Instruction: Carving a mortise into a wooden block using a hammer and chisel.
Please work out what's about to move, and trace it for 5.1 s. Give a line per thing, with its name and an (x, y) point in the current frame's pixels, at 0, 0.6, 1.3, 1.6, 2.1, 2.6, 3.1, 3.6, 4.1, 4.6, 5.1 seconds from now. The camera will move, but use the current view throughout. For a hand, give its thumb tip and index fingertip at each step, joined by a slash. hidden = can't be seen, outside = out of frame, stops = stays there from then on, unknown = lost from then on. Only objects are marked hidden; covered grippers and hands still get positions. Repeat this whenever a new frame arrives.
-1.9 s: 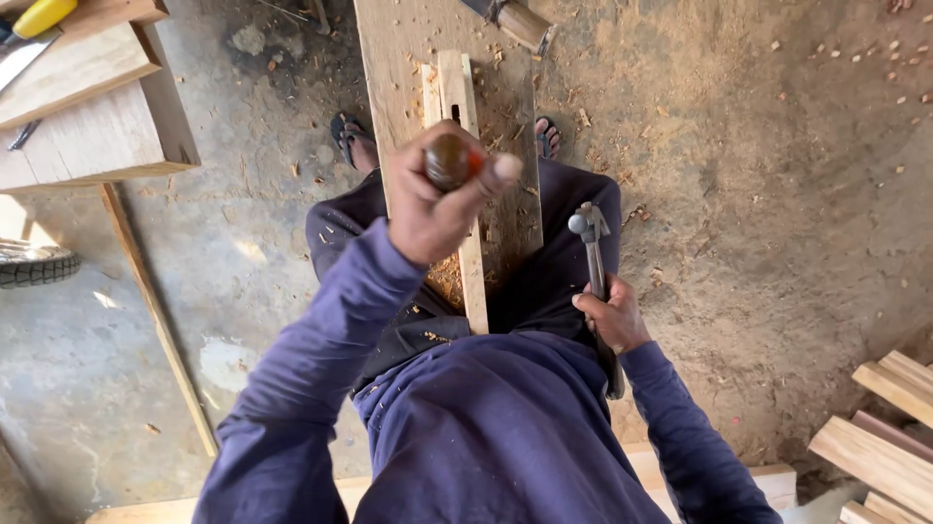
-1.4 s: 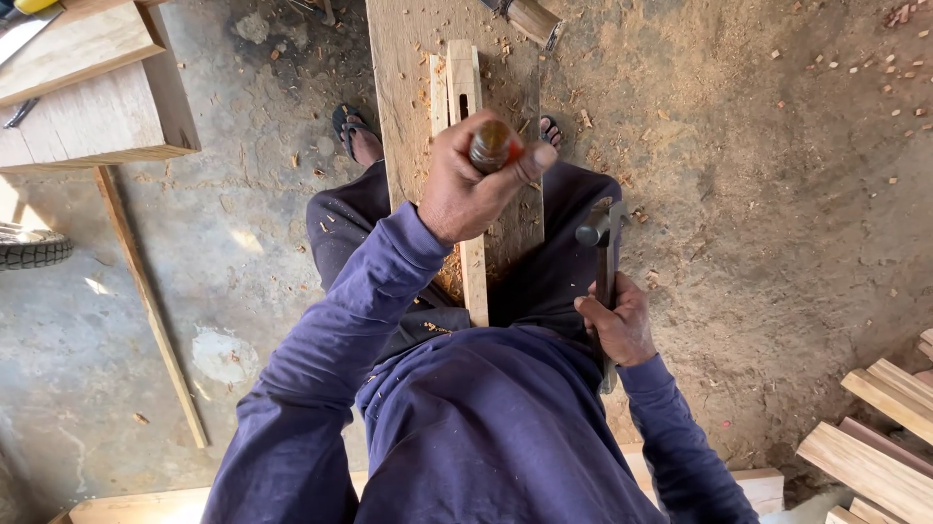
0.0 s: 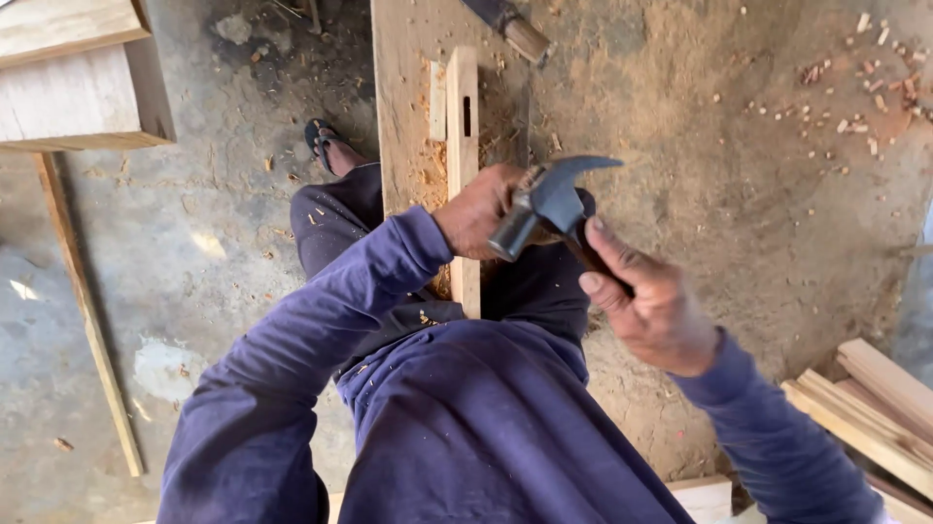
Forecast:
claw hammer with dark wooden handle: (580, 240) (634, 303) (629, 315) (618, 306) (625, 249) (610, 262) (627, 280) (614, 276) (627, 143) (580, 68) (544, 75)
chisel with amber handle: (522, 189) (499, 307) (463, 167) (451, 167) (507, 186) (510, 217) (477, 130) (472, 108) (493, 111) (488, 111) (472, 120)
left hand: (558, 241)/(552, 220) (541, 325)/(507, 311) (535, 179)/(493, 180) (510, 168)/(482, 178) (559, 209)/(521, 205) (542, 244)/(546, 220) (533, 143)/(503, 149) (515, 84)/(495, 101) (547, 98)/(518, 104) (535, 91)/(520, 80) (508, 86)/(505, 70)
right hand: (589, 282)/(596, 226) (627, 317)/(618, 289) (627, 333)/(618, 302) (614, 322)/(606, 292) (626, 287)/(650, 223) (627, 311)/(633, 255) (627, 309)/(656, 257) (614, 304)/(635, 254) (608, 189)/(637, 191) (599, 118)/(613, 102) (574, 120)/(583, 98)

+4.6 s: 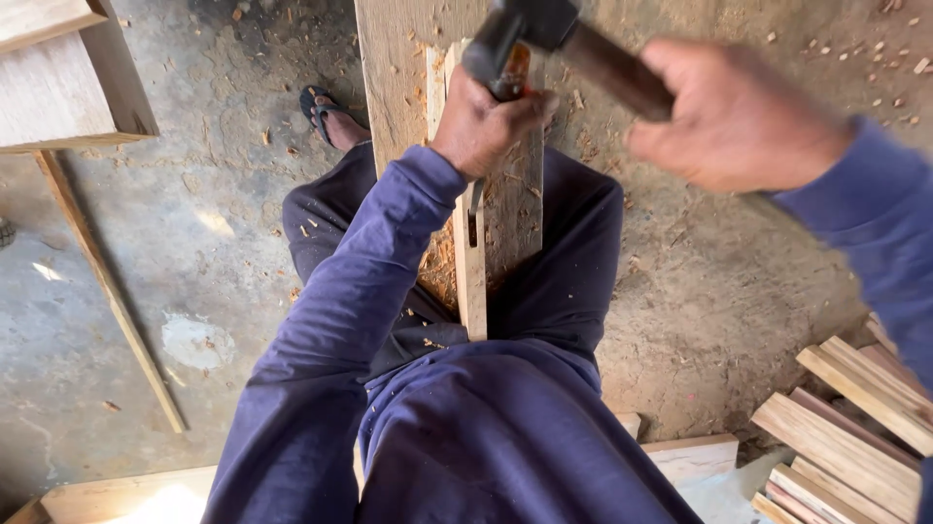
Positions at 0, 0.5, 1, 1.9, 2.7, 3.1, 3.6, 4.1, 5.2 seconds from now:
claw hammer with dark wooden handle: (612, 70) (566, 77) (834, 106) (560, 44) (646, 195) (643, 219) (648, 187) (786, 89) (559, 88)
chisel with amber handle: (496, 116) (477, 122) (490, 108) (479, 107) (493, 314) (501, 150) (503, 139) (474, 100) (471, 113)
left hand: (554, 93)/(536, 77) (521, 81)/(517, 59) (556, 74)/(523, 91) (536, 83)/(527, 85) (541, 318)/(511, 308) (568, 154)/(521, 164) (576, 142)/(525, 150) (532, 71)/(513, 76) (519, 89)/(515, 76)
right hand: (633, 136)/(651, 114) (601, 136)/(614, 108) (689, 31)/(711, 27) (599, 109)/(590, 64) (619, 231)/(632, 210) (613, 258)/(629, 238) (613, 235)/(630, 211) (632, 40)/(653, 14) (580, 146)/(591, 125)

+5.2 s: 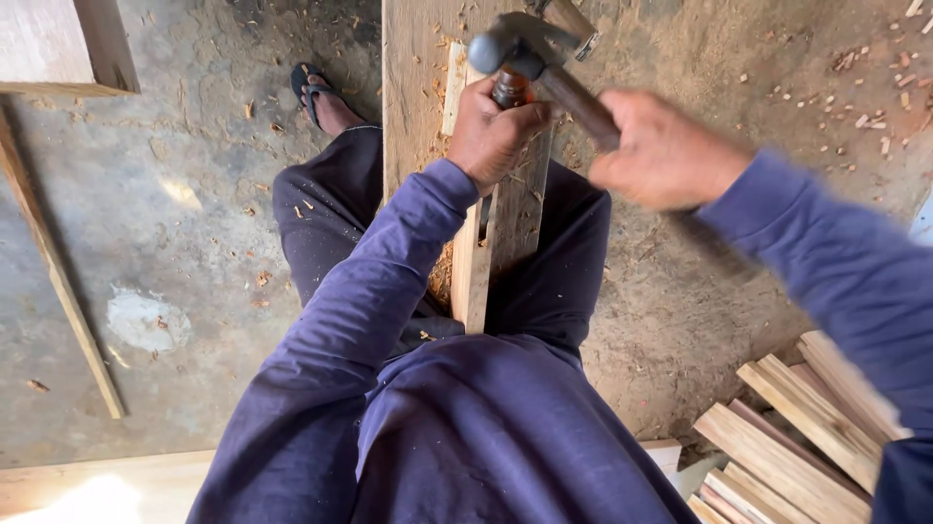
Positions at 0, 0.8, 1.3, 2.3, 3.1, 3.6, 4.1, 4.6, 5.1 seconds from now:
claw hammer with dark wooden handle: (586, 114) (636, 269) (679, 212) (630, 75) (586, 111) (567, 250) (525, 232) (572, 239) (640, 270)
chisel with amber handle: (499, 128) (511, 184) (531, 144) (508, 120) (497, 134) (507, 197) (347, 292) (463, 255) (546, 250)
left hand: (549, 111)/(546, 98) (561, 212)/(526, 205) (589, 134)/(558, 138) (555, 114)/(539, 118) (549, 115)/(538, 115) (559, 205)/(533, 205) (471, 301)/(414, 280) (531, 269)/(491, 263) (602, 272)/(566, 258)
right hand: (601, 171)/(613, 152) (607, 302)/(623, 285) (647, 251)/(670, 241) (657, 134)/(657, 115) (600, 176)/(608, 159) (529, 267)/(543, 249) (476, 265)/(507, 237) (547, 234)/(553, 242) (620, 291)/(615, 267)

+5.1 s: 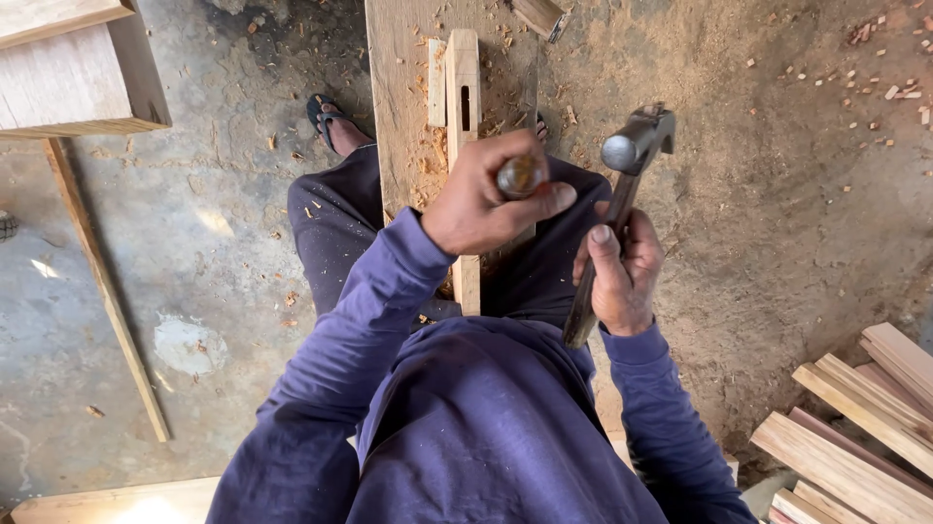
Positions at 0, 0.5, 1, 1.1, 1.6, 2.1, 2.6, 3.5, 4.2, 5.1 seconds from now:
claw hammer with dark wooden handle: (617, 211) (672, 215) (719, 233) (671, 234) (603, 233) (660, 229) (681, 254) (676, 261) (633, 253) (614, 253)
chisel with amber handle: (513, 180) (562, 181) (562, 192) (559, 192) (532, 190) (532, 205) (524, 204) (505, 194) (467, 172) (498, 222)
left hand: (568, 197)/(532, 188) (606, 219)/(580, 206) (602, 233)/(578, 213) (597, 234)/(584, 214) (579, 248)/(568, 224) (566, 245)/(544, 229) (556, 253)/(536, 232) (572, 229)/(525, 219) (525, 181)/(491, 189) (546, 236)/(533, 212)
right hand: (597, 230)/(594, 214) (653, 243)/(711, 191) (696, 267)/(756, 214) (675, 276)/(723, 225) (611, 285)/(616, 228) (658, 303)/(677, 241) (659, 299)/(699, 249) (661, 288)/(677, 226) (627, 290)/(662, 215) (622, 310)/(628, 251)

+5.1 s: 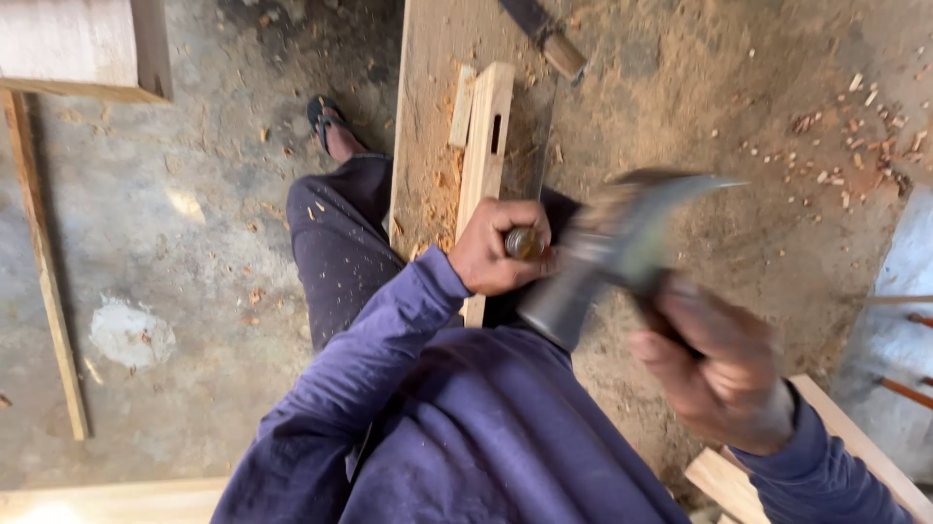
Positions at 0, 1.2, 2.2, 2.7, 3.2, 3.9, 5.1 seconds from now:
claw hammer with dark wooden handle: (641, 284) (654, 266) (593, 82) (605, 159) (584, 290) (615, 297) (600, 271)
chisel with amber handle: (518, 242) (523, 115) (504, 120) (517, 191) (443, 194) (547, 162) (516, 156)
left hand: (562, 260)/(551, 236) (587, 104)/(553, 121) (552, 95)/(537, 98) (564, 202)/(529, 203) (530, 243)/(506, 203) (612, 171)/(566, 171) (573, 150)/(550, 140)
right hand: (642, 336)/(657, 284) (651, 299)/(684, 243) (605, 116)/(612, 105) (588, 186)/(600, 175) (560, 296)/(575, 298) (594, 300)/(605, 305) (594, 272)/(583, 284)

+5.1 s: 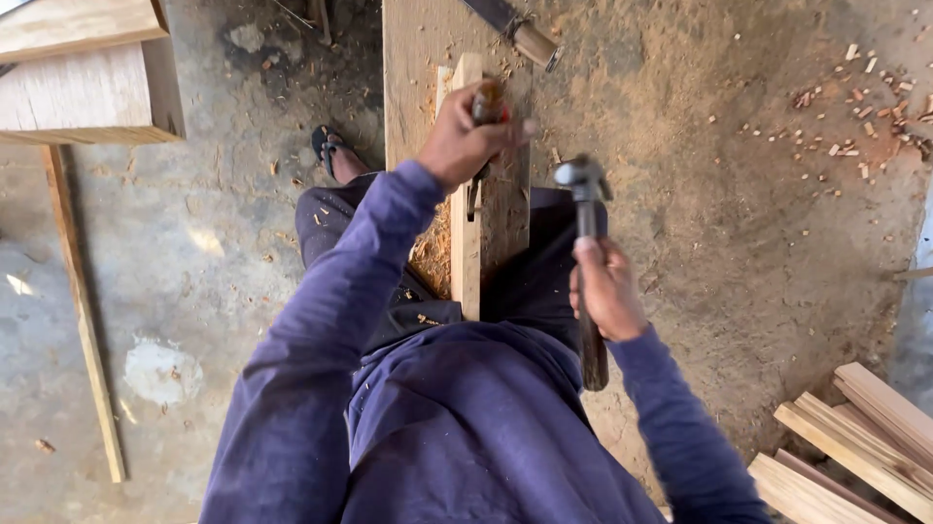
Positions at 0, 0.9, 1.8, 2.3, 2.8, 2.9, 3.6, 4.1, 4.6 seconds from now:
claw hammer with dark wooden handle: (589, 250) (513, 240) stops
chisel with amber handle: (481, 138) (477, 291) (489, 256) (488, 288) (494, 270) (494, 269) (475, 285) (465, 271) (546, 271)
left hand: (532, 125)/(511, 120) (535, 390)/(495, 360) (504, 373)/(500, 355) (538, 380)/(547, 374) (563, 320)/(555, 292) (564, 319)/(547, 297) (533, 330)/(511, 316) (493, 355)/(497, 347) (470, 245)/(448, 186)
right hand: (577, 245)/(571, 262) (487, 273)/(463, 297) (484, 281)/(480, 283) (493, 269)/(486, 284) (526, 273)/(487, 244) (515, 272)/(485, 242) (481, 276)/(455, 250) (455, 265)/(450, 279) (543, 268)/(526, 270)

